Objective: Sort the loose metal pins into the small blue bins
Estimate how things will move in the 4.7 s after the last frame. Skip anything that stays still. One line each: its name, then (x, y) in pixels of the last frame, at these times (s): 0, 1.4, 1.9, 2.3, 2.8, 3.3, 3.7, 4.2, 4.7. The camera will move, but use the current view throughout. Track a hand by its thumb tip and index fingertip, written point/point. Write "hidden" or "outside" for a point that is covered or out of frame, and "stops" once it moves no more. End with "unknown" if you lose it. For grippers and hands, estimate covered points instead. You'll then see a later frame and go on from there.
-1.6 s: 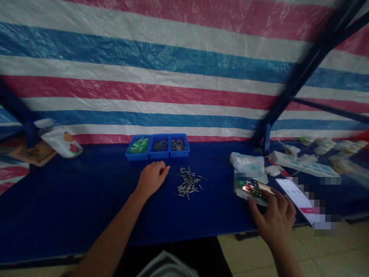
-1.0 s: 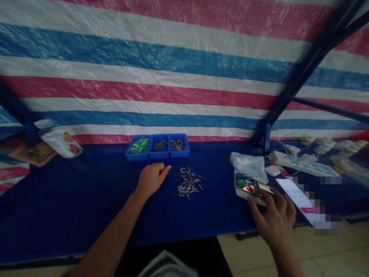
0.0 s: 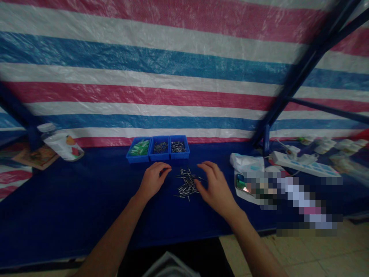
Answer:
left hand: (170, 169)/(171, 168) (168, 167)/(170, 168) (175, 176)/(177, 173) (177, 178)/(179, 177) (177, 175)/(178, 176) (176, 177)/(177, 178) (173, 174)/(173, 176) (172, 167)/(172, 171) (172, 167)/(172, 172)
right hand: (199, 179)/(198, 165) (185, 149)/(187, 158) (196, 164)/(195, 160) (247, 198)/(260, 188) (245, 196)/(258, 185) (179, 163)/(177, 157) (179, 169)/(176, 167) (176, 169)/(172, 168) (187, 154)/(186, 159)

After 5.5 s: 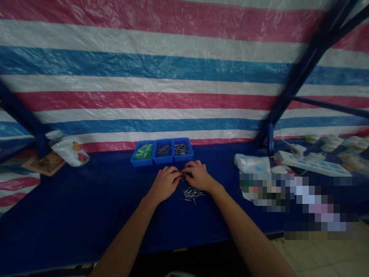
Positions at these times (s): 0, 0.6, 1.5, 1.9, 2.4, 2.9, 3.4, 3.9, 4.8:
thin metal pin: hidden (176, 174) (184, 164) (188, 159) (189, 165) hidden hidden hidden hidden
thin metal pin: hidden hidden hidden hidden hidden hidden hidden (181, 172) (185, 161)
left hand: (180, 176)/(184, 176) (171, 173)/(172, 175) (174, 167)/(173, 159) (175, 170)/(177, 166) (177, 175)/(179, 172) stops
right hand: (186, 175)/(181, 173) (185, 174)/(183, 174) (181, 168)/(177, 163) (191, 157)/(191, 152) (191, 155)/(196, 165) (186, 163)/(186, 162) (183, 173)/(181, 175) (188, 162)/(181, 160) (191, 150)/(190, 154)

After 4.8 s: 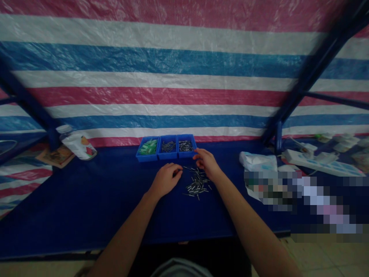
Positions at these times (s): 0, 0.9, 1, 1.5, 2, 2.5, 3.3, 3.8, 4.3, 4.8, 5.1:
pile of loose metal pins: (197, 183) (189, 183) (186, 182) (179, 176) (182, 175) stops
thin metal pin: hidden hidden hidden hidden hidden hidden (171, 164) (175, 159) (179, 154) (188, 155) hidden
left hand: (181, 171)/(184, 170) (182, 189)/(186, 168) (179, 186)/(182, 168) (171, 173)/(174, 170) (171, 169)/(174, 171) (170, 170)/(173, 167) (167, 163)/(169, 169) (169, 167)/(168, 175) (167, 164)/(165, 172) (168, 166)/(168, 170) (169, 168)/(169, 169)
right hand: (195, 147)/(194, 151) (182, 197)/(183, 166) (178, 194)/(179, 165) (169, 185)/(169, 168) (176, 167)/(173, 169) (176, 163)/(169, 163) (174, 163)/(171, 160) (171, 170)/(164, 166) (184, 151)/(184, 149) (190, 147)/(193, 155) (190, 145)/(188, 149)

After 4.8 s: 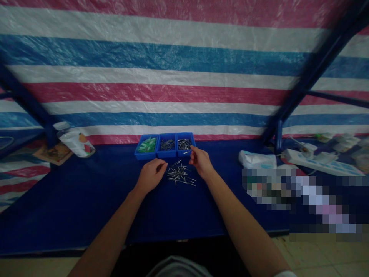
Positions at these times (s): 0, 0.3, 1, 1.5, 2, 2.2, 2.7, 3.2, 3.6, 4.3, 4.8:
right hand: (189, 145)/(192, 153) (189, 143)/(187, 147) (173, 168)/(172, 168) (175, 167)/(174, 170) (180, 163)/(171, 158) (179, 158)/(171, 158) (189, 146)/(191, 154) (185, 154)/(183, 154) (187, 164)/(183, 164) (188, 160)/(180, 158) (173, 164)/(168, 160)

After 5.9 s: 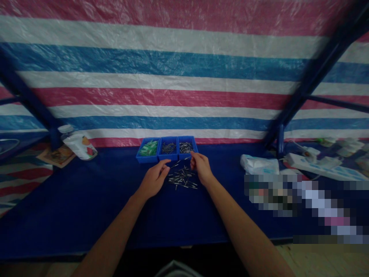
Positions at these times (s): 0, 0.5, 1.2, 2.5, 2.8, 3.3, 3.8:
left hand: (168, 167)/(171, 161) (171, 169)/(173, 169) (172, 173)/(173, 173) stops
right hand: (190, 150)/(193, 160) (186, 152)/(188, 158) (228, 177)/(225, 175) (277, 204)/(280, 193) (282, 209)/(271, 194) (270, 204)/(292, 196) (268, 210)/(289, 203)

